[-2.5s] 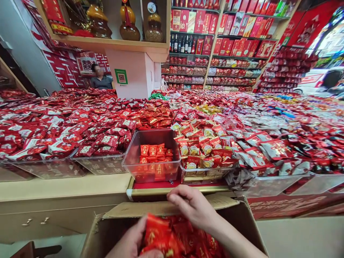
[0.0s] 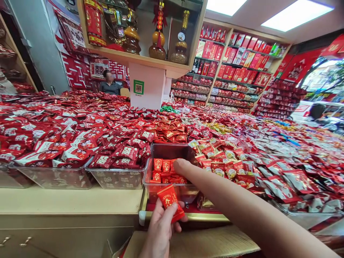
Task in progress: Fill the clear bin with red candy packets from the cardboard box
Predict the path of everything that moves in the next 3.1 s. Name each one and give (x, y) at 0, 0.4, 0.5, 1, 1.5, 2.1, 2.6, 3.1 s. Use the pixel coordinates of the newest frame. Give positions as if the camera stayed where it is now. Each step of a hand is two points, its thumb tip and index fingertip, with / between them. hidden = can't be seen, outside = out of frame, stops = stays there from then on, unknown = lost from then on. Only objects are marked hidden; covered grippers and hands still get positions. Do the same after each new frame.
red candy packet with gold lettering: (170, 202) (178, 207) (187, 211) (201, 219) (195, 209) (166, 169) hidden hidden
left hand: (178, 202)/(175, 197) (187, 207)/(184, 201) (194, 214)/(191, 205) (199, 216)/(202, 221) (199, 213)/(199, 205) (203, 227)/(203, 224) (203, 235)/(206, 232) (202, 234)/(205, 231)
right hand: (169, 167)/(171, 164) (178, 183)/(180, 184) (189, 206)/(190, 202) (208, 210)/(197, 186) (203, 206)/(200, 208) (164, 163)/(167, 164) unknown

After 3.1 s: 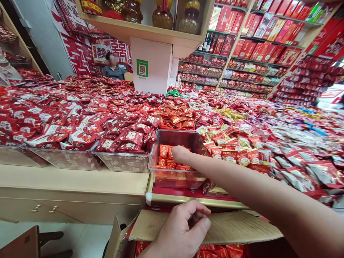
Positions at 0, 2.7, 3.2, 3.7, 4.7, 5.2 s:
red candy packet with gold lettering: hidden hidden hidden hidden (209, 196) (177, 146)
red candy packet with gold lettering: hidden hidden hidden hidden (195, 196) (198, 206)
left hand: (207, 219)/(211, 216) (216, 239)/(221, 230) (215, 227)/(212, 220) (205, 205)/(223, 205) (212, 207)/(205, 188) (206, 215)/(203, 210)

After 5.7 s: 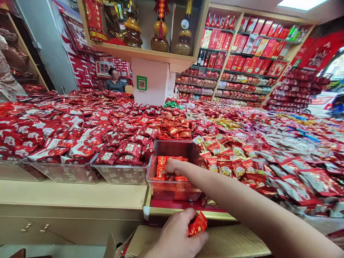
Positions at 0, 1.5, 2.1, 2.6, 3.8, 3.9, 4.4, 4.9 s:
red candy packet with gold lettering: (197, 225) (197, 205) (199, 225) (179, 166) hidden hidden hidden hidden
left hand: (204, 235)/(200, 232) (197, 203)/(187, 187) (194, 208)/(186, 196) (211, 248)/(211, 248) (208, 241)/(210, 234) (209, 242)/(210, 234) (208, 241)/(209, 235) (208, 239)/(209, 237)

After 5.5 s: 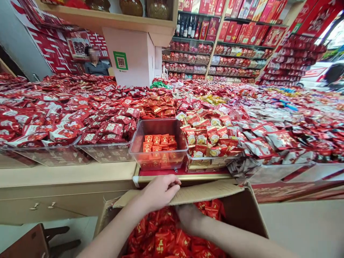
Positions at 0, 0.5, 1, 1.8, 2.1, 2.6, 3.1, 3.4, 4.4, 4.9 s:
red candy packet with gold lettering: hidden hidden (176, 203) (181, 174) (177, 180) (176, 188) (173, 178) (171, 183) (145, 141) (145, 140)
red candy packet with gold lettering: hidden hidden hidden (164, 173) (163, 176) (157, 177) (152, 175) (152, 178) (152, 185) (152, 184)
left hand: (178, 186)/(182, 187) (175, 180)/(179, 177) (175, 202)/(171, 174) (174, 170)/(171, 161) (177, 174)/(169, 162) (170, 173)/(161, 161) (167, 173)/(160, 162) (165, 172)/(158, 161) (162, 176)/(161, 168) (164, 178)/(163, 171)
right hand: (177, 225)/(173, 206) (180, 214)/(178, 219) (187, 190)/(186, 194) (190, 165)/(190, 169) (180, 172)/(182, 166) (182, 186)/(185, 182) (185, 173)/(188, 175) (185, 191)/(176, 169) (142, 135)/(149, 136) (146, 141)/(148, 141)

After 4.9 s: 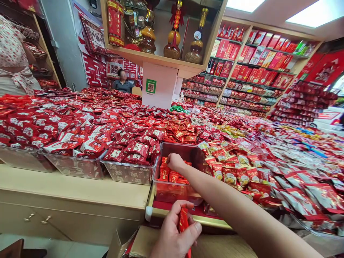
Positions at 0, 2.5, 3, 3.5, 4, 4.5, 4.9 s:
red candy packet with gold lettering: (184, 226) (174, 160) (173, 163) (174, 162) stops
left hand: (201, 222)/(195, 209) (196, 228)/(199, 218) (197, 227)/(201, 222) (198, 227)/(204, 229) (202, 224)/(203, 221) (204, 212)/(204, 212) (225, 221)/(213, 198)
right hand: (165, 163)/(167, 163) (174, 156)/(177, 154) (173, 168)/(173, 163) (173, 163)/(173, 157) unknown

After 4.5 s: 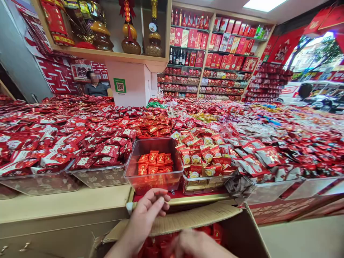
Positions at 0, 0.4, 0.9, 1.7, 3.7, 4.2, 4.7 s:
red candy packet with gold lettering: hidden (174, 198) (177, 203) (170, 196) (165, 156) stops
left hand: (165, 196)/(168, 196) (180, 199)/(176, 182) (172, 189)/(177, 189) (173, 197)/(166, 197) (167, 198)/(167, 199) (172, 199)/(171, 201) (164, 196)/(179, 193)

